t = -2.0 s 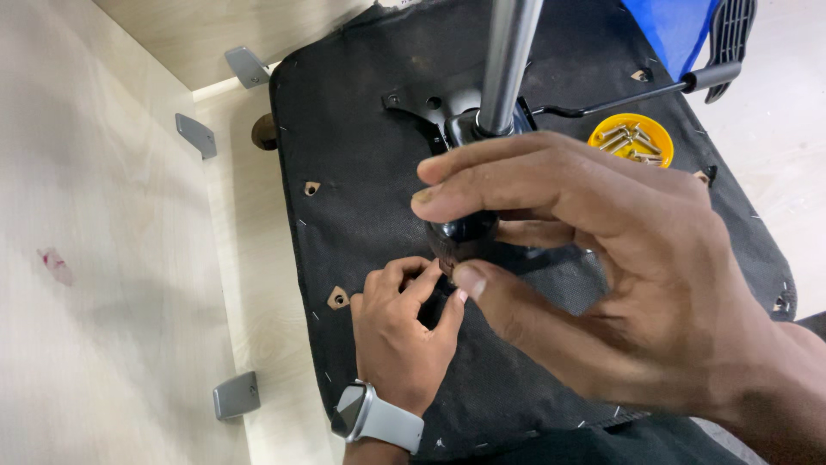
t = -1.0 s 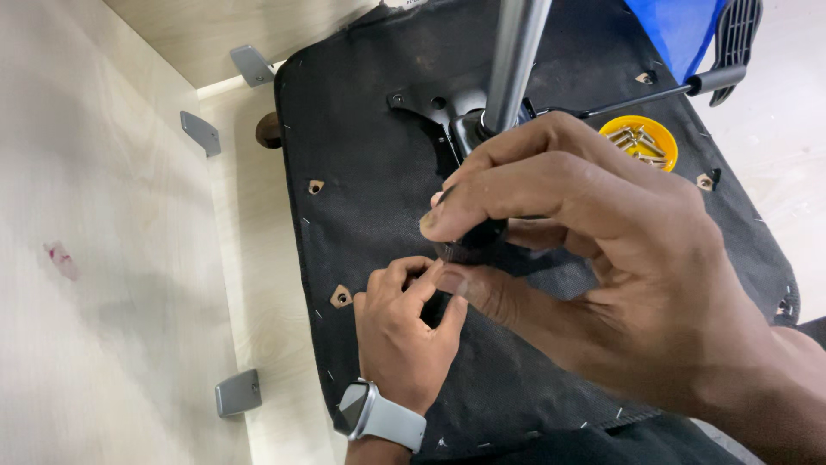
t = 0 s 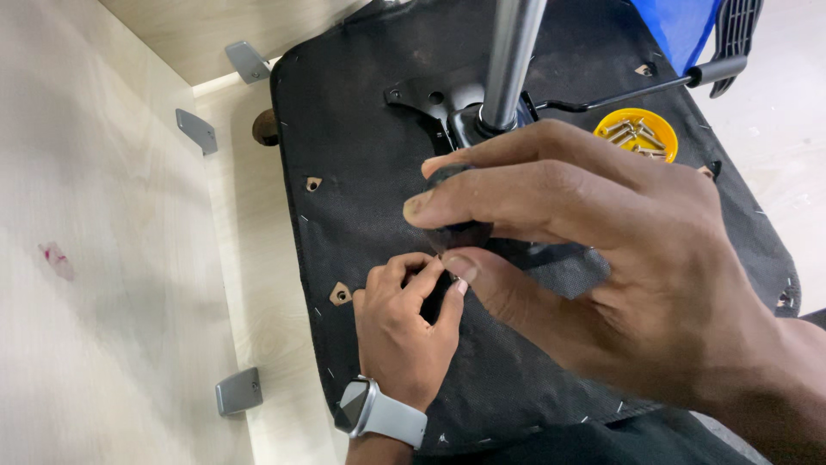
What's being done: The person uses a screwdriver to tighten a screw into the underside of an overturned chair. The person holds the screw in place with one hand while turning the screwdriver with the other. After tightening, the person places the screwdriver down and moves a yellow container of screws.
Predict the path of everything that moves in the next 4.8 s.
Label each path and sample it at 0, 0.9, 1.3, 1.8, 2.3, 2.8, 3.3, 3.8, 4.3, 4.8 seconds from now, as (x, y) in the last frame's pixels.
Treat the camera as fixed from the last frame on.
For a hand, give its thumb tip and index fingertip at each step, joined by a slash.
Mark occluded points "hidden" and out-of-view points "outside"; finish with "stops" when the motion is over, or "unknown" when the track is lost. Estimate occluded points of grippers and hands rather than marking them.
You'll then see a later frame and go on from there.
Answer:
black-handled screwdriver: (458, 230) (462, 231) (463, 232) (474, 236) (475, 227) (475, 216) (483, 229) (486, 228) (478, 219) (478, 225)
right hand: (465, 250)/(442, 196) (484, 273)/(449, 187) (463, 261)/(452, 208) (447, 280)/(455, 218) (496, 249)/(459, 191) (493, 235)/(463, 158) (456, 269)/(453, 198) (490, 264)/(466, 194) (486, 246)/(461, 172) (478, 256)/(460, 196)

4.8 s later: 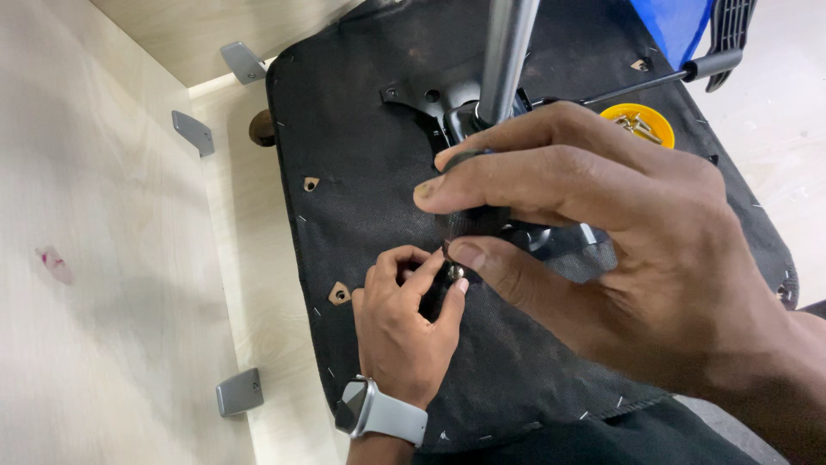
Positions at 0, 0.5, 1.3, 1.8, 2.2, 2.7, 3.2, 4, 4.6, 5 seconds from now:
black-handled screwdriver: (471, 220) (462, 227) (469, 228) (465, 215) (461, 217) (457, 223) (462, 217) (466, 217) (461, 208) (474, 195)
right hand: (472, 251)/(452, 191) (477, 262)/(443, 188) (451, 267)/(445, 196) (487, 236)/(448, 167) (478, 244)/(443, 173) (449, 259)/(434, 187) (458, 249)/(440, 177) (451, 245)/(437, 180) (492, 219)/(446, 153) (480, 217)/(467, 151)

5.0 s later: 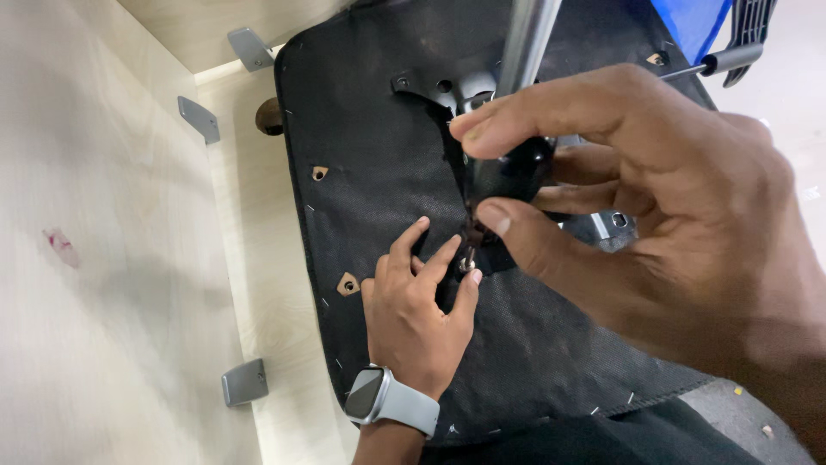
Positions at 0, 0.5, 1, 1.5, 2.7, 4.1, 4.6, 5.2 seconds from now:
black-handled screwdriver: (503, 181) (515, 181) (492, 184) (494, 194) (485, 174) (508, 183) (496, 188) (495, 182)
right hand: (507, 204)/(499, 134) (541, 192)/(511, 114) (508, 195)/(484, 110) (505, 208)/(487, 143) (490, 205)/(459, 119) (474, 211)/(482, 129) (478, 211)/(462, 143) (495, 207)/(460, 131)

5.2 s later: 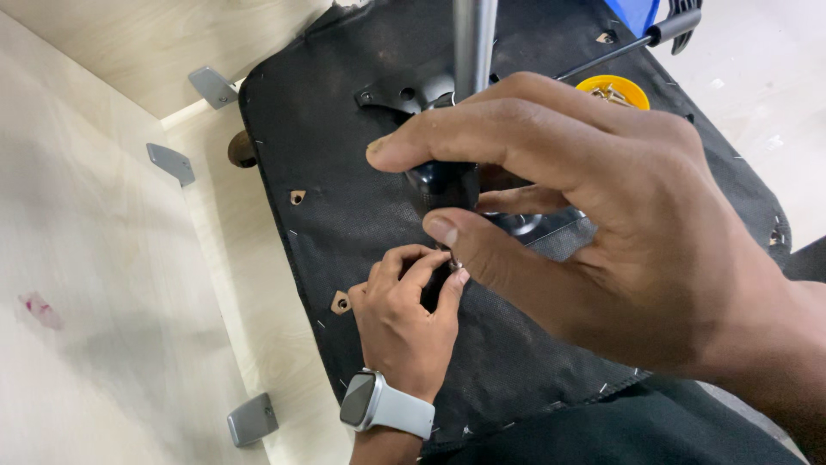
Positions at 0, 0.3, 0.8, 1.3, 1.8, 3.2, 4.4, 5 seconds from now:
black-handled screwdriver: (447, 189) (451, 185) (453, 191) (453, 197) (450, 210) (453, 197) (446, 210) (447, 208)
left hand: (463, 275)/(446, 258) (465, 276)/(449, 259) (463, 274)/(449, 261) (458, 274)/(446, 269) stops
right hand: (453, 214)/(400, 142) (459, 201)/(409, 132) (468, 219)/(417, 148) (461, 222)/(416, 153) (431, 249)/(405, 181) (429, 242)/(411, 153) (436, 258)/(403, 185) (434, 252)/(406, 179)

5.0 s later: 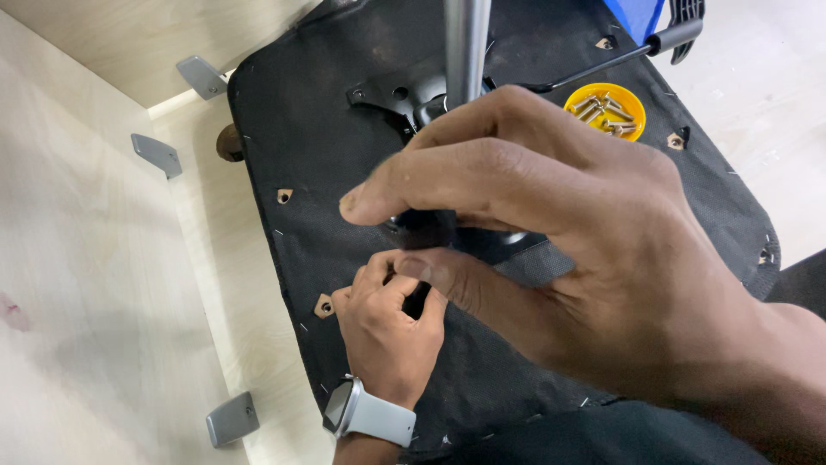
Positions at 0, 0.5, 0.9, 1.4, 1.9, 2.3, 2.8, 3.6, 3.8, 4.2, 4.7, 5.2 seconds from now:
black-handled screwdriver: (423, 229) (412, 229) (413, 224) (412, 228) (405, 209) (432, 218) (424, 215) (407, 221) (411, 215) (401, 223) (410, 229) (416, 214)
right hand: (410, 272)/(380, 198) (424, 261)/(374, 191) (410, 256)/(373, 189) (397, 276)/(373, 189) (424, 228)/(360, 162) (408, 262)/(387, 180) (429, 245)/(376, 175) (410, 256)/(370, 182) (397, 251)/(373, 176) (391, 263)/(357, 182) (413, 262)/(372, 188) (430, 245)/(388, 175)

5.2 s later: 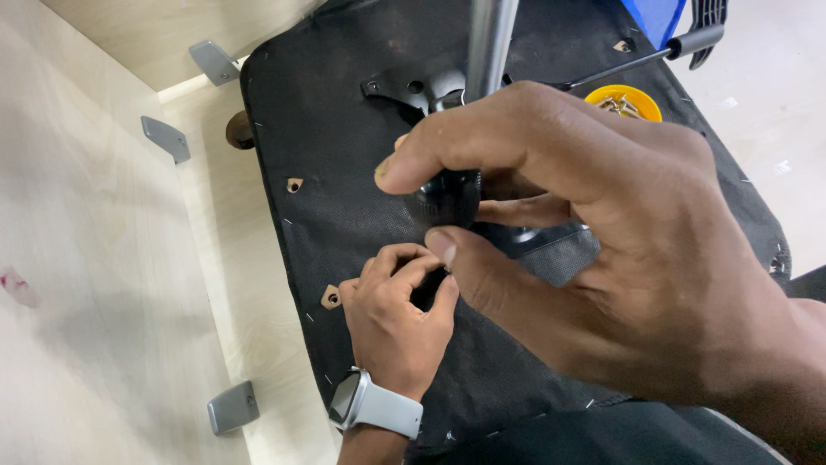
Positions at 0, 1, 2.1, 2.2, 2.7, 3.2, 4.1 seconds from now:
black-handled screwdriver: (445, 200) (449, 195) (452, 181) (448, 178) (446, 181) (436, 197) (438, 192)
right hand: (455, 233)/(421, 159) (450, 230)/(434, 168) (458, 217)/(446, 113) (455, 216)/(448, 106) (450, 229)/(437, 118) (431, 239)/(413, 152) (455, 226)/(406, 138)

